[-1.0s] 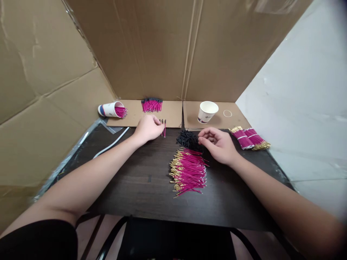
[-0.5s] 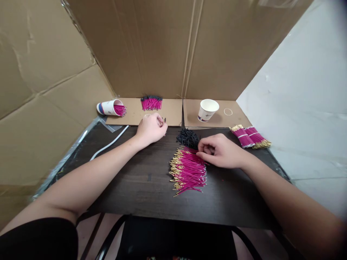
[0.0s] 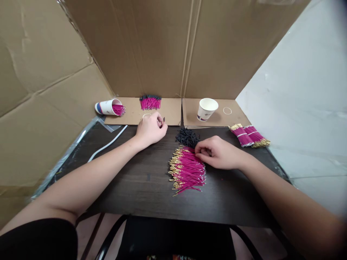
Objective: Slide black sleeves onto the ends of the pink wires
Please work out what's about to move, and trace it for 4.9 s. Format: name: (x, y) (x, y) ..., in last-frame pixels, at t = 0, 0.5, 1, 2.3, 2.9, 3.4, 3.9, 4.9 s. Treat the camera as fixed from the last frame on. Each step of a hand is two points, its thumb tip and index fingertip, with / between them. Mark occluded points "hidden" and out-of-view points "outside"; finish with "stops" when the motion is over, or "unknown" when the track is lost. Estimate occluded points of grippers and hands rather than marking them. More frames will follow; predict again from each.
pink wire: hidden hidden hidden (192, 137) (192, 138) (191, 132) (164, 123) hidden
black sleeve: hidden hidden hidden hidden (185, 136) (183, 129) (161, 114) hidden
left hand: (162, 125)/(161, 124) (183, 142)/(183, 138) (181, 140)/(183, 141) (183, 135)/(185, 134) (184, 138)/(186, 137) (192, 138)/(191, 133) (168, 122)/(165, 128) (163, 129)/(160, 133)
right hand: (199, 156)/(198, 158) (197, 156)/(195, 158) (199, 155)/(199, 157) (199, 141)/(201, 142) (196, 139)/(198, 141) (198, 133)/(198, 137) (195, 138)/(198, 137) (193, 142)/(194, 142)

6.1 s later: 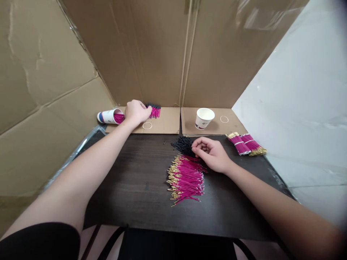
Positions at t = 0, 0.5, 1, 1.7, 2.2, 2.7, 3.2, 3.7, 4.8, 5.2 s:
pink wire: hidden hidden hidden (187, 159) (188, 157) (193, 138) (191, 141) (190, 141) (187, 145) (187, 146)
left hand: (151, 110)/(147, 111) (169, 146)/(165, 144) (166, 144)/(167, 144) (172, 144)/(172, 145) (170, 143)/(171, 145) (170, 144)/(171, 145) (170, 142)/(170, 144) (170, 141)/(170, 143) (179, 144)/(178, 146) (180, 146)/(179, 148)
right hand: (191, 150)/(193, 150) (193, 157)/(197, 160) (193, 162)/(191, 164) (192, 162)/(191, 164) (193, 161)/(192, 163) (198, 139)/(199, 143) (196, 142)/(198, 145) (195, 142)/(198, 145) (195, 144)/(196, 148) (193, 145)/(194, 148)

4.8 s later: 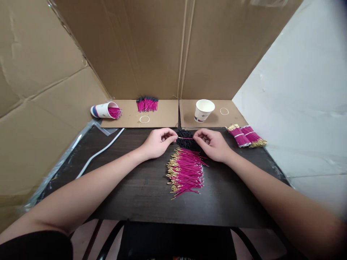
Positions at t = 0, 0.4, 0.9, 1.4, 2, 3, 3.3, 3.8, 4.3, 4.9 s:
pink wire: (186, 139) (185, 140) (185, 140) (185, 141) (184, 141) (185, 139) (185, 139) (184, 139) (171, 132) (162, 128)
black sleeve: hidden hidden hidden hidden (178, 139) hidden hidden (176, 135) (166, 122) (164, 124)
left hand: (177, 137)/(176, 140) (178, 140)/(178, 141) (178, 140)/(178, 142) (179, 139)/(178, 141) (179, 137)/(178, 138) (183, 139)/(182, 137) (183, 139)/(182, 136) (186, 142)/(185, 140) (174, 130)/(171, 133) (163, 130)/(161, 133)
right hand: (193, 138)/(195, 141) (192, 138)/(193, 141) (193, 138)/(193, 141) (192, 139)/(192, 142) (191, 141)/(191, 144) (189, 140)/(190, 144) (190, 140)/(190, 144) (189, 141)/(190, 144) (189, 146)/(190, 147) (191, 157)/(193, 158)

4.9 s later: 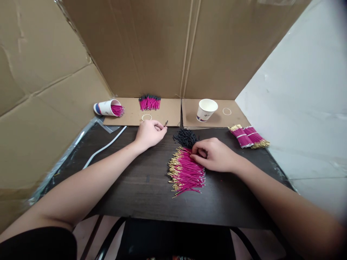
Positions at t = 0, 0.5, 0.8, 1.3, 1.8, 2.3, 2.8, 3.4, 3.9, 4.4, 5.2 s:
left hand: (165, 129)/(163, 132) (165, 129)/(163, 132) (165, 128)/(162, 132) (167, 131)/(165, 132) (174, 140)/(175, 139) (174, 139)/(176, 139) (175, 139)/(175, 141) (178, 141)/(179, 142) (184, 146)/(186, 144) (186, 147)/(185, 145) (183, 140)/(183, 139)
right hand: (193, 156)/(195, 157) (195, 158)/(195, 159) (195, 158)/(194, 160) (197, 158)/(195, 160) (196, 158)/(195, 159) (196, 158)/(196, 160) (194, 157)/(195, 160) (195, 157)/(195, 157) (195, 156)/(194, 157) (196, 145)/(195, 147) (193, 142)/(191, 143)

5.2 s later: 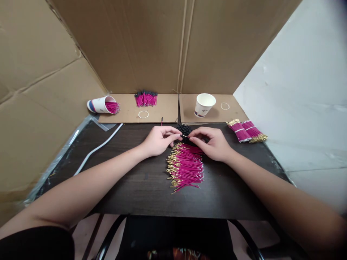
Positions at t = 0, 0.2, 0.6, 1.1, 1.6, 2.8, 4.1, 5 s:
pink wire: (187, 136) (187, 137) (186, 139) (186, 141) (189, 141) (168, 128) (159, 127) (159, 123)
black sleeve: hidden hidden hidden (184, 140) (185, 139) (163, 118) (160, 118) (160, 119)
left hand: (181, 136)/(181, 136) (181, 137)/(182, 136) (183, 141)/(184, 139) (183, 141)/(185, 140) (183, 140)/(184, 138) (173, 125)/(168, 128) (161, 124)/(157, 127) (174, 139)/(174, 141)
right hand: (191, 138)/(189, 139) (190, 139)/(189, 140) (189, 140)/(189, 139) (188, 141)/(188, 142) (189, 144)/(188, 139) (187, 143)/(188, 140) (191, 142)/(190, 144) (190, 154)/(189, 156)

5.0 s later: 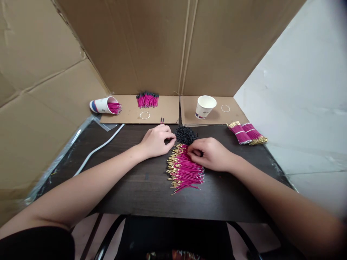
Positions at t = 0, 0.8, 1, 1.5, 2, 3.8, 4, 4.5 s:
pink wire: hidden (190, 133) (190, 133) (189, 135) (190, 137) (156, 123) (156, 125) hidden
black sleeve: hidden hidden hidden hidden (183, 137) (155, 112) (158, 116) hidden
left hand: (175, 139)/(175, 142) (180, 134)/(180, 132) (180, 135)/(182, 133) (181, 135)/(183, 134) (180, 138)/(184, 138) (157, 122)/(155, 124) (157, 126)/(156, 127) (165, 126)/(163, 128)
right hand: (191, 155)/(190, 158) (198, 131)/(196, 129) (199, 131)/(197, 130) (197, 134)/(196, 132) (196, 135)/(194, 134) (190, 143)/(191, 137) (189, 144)/(190, 138) (191, 150)/(192, 151)

